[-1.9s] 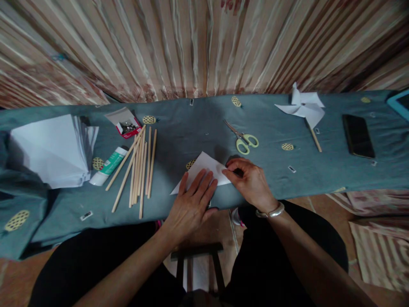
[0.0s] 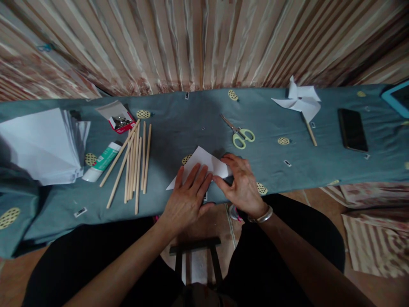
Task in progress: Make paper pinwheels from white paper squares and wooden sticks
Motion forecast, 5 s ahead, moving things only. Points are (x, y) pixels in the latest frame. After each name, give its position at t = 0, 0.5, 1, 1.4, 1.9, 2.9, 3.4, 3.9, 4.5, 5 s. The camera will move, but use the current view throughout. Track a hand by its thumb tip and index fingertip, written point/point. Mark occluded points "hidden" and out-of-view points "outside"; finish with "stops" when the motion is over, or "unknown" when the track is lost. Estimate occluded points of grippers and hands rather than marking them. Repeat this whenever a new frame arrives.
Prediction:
white paper square: (199, 167) (202, 167) (201, 169) (202, 170) (202, 170) (206, 186) (209, 169) (201, 164) (194, 146) (197, 146)
right hand: (214, 175)/(218, 160) (218, 174)/(221, 160) (234, 172)/(232, 161) (244, 171)/(234, 163) (231, 180)/(229, 170) (238, 179)/(234, 179) (242, 159)/(241, 158) (236, 152)/(233, 142) (210, 167)/(212, 155) (203, 162)/(203, 158)

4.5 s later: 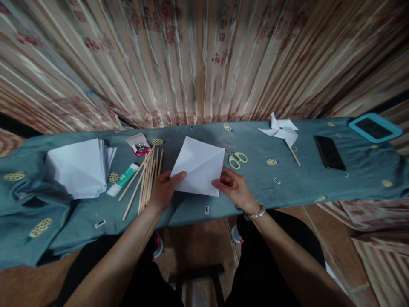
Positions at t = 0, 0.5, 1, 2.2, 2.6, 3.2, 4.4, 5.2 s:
white paper square: (198, 166) (201, 167) (187, 156) (170, 140) (169, 140) (183, 146) (186, 149) (187, 150)
green-handled scissors: (233, 156) (233, 156) (232, 155) (218, 190) (219, 195) (214, 197) (213, 197) (212, 200)
left hand: (189, 172)/(187, 171) (191, 172)/(187, 170) (174, 162)/(172, 157) (158, 153)/(154, 152) (156, 154)/(154, 152) (172, 158)/(168, 154) (173, 160)/(172, 156) (173, 160)/(171, 157)
right hand: (212, 183)/(213, 173) (206, 179)/(206, 176) (237, 164)/(236, 157) (226, 197)/(229, 199) (227, 200)/(213, 193) (213, 208)/(204, 198) (211, 209)/(203, 199) (211, 212)/(202, 199)

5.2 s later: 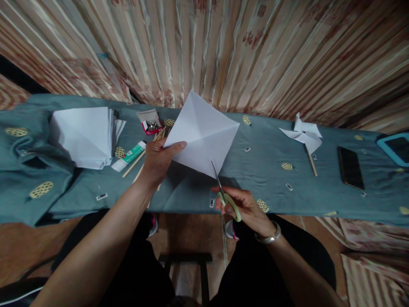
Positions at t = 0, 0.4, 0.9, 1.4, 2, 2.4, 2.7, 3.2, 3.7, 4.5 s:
white paper square: (202, 136) (202, 136) (201, 136) (201, 136) (201, 135) (207, 142) (207, 143) (207, 142) (208, 144) (209, 146)
left hand: (187, 143)/(185, 139) (187, 143)/(185, 140) (187, 143)/(185, 139) (187, 143)/(185, 140) (187, 143)/(185, 141) (192, 149)/(190, 144) (192, 149)/(190, 144) (192, 149)/(189, 144) (193, 150)/(190, 147) (194, 151)/(192, 148)

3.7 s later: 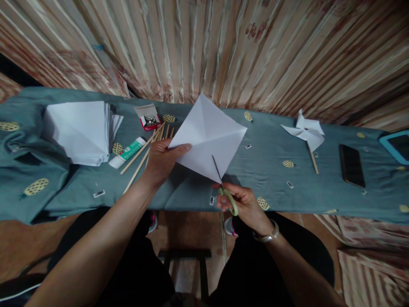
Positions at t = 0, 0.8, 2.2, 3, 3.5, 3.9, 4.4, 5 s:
white paper square: (208, 140) (209, 142) (212, 147) (213, 149) (210, 144) (196, 132) (216, 177) (221, 152)
green-handled scissors: (224, 189) (224, 189) (225, 189) (225, 189) (223, 191) (247, 192) (261, 168) (255, 161)
left hand: (192, 146)/(190, 143) (194, 147)/(192, 144) (197, 152)/(195, 148) (197, 152)/(195, 148) (194, 149)/(193, 146) (182, 139)/(180, 135) (201, 172)/(199, 167) (189, 144)/(197, 138)
right hand: (217, 198)/(211, 189) (216, 198)/(215, 189) (215, 196)/(217, 191) (214, 197)/(219, 193) (214, 200)/(214, 193) (246, 204)/(235, 194) (245, 180)/(251, 163) (238, 169)/(245, 160)

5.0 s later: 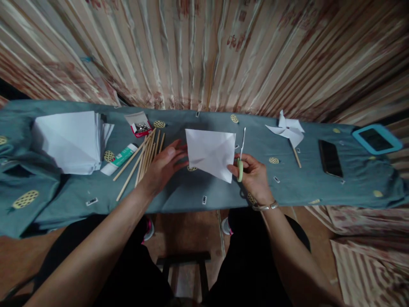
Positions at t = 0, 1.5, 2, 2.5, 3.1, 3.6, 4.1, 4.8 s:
white paper square: (210, 153) (177, 130) (172, 127) (180, 132) stops
green-handled scissors: (241, 159) (197, 192) (196, 194) (197, 190) stops
left hand: (178, 148)/(186, 142) (184, 146)/(177, 134) (180, 143)/(172, 132) (187, 150)/(180, 137) (188, 149)/(180, 135) (187, 150)/(181, 136) (186, 150)/(181, 142) (186, 149)/(179, 143)
right hand: (226, 168)/(232, 159) (187, 199)/(188, 196) (187, 204)/(188, 198) (188, 197)/(188, 194) stops

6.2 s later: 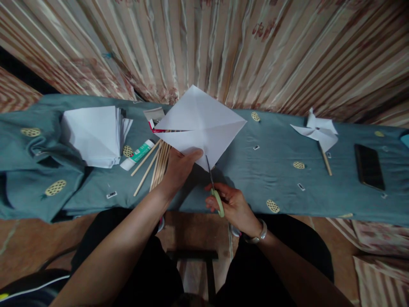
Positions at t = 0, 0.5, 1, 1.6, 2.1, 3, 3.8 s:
white paper square: (201, 129) (207, 132) (204, 134) (205, 134) (207, 137) (209, 138) (211, 141)
left hand: (204, 150)/(199, 146) (207, 155)/(204, 146) (208, 155)/(205, 146) (208, 156)/(206, 148) (211, 158)/(207, 151) (212, 160)/(210, 157) (214, 162)/(208, 166)
right hand: (205, 199)/(204, 192) (205, 197)/(205, 191) (208, 194)/(205, 190) (208, 194)/(205, 191) (209, 191)/(205, 188) stops

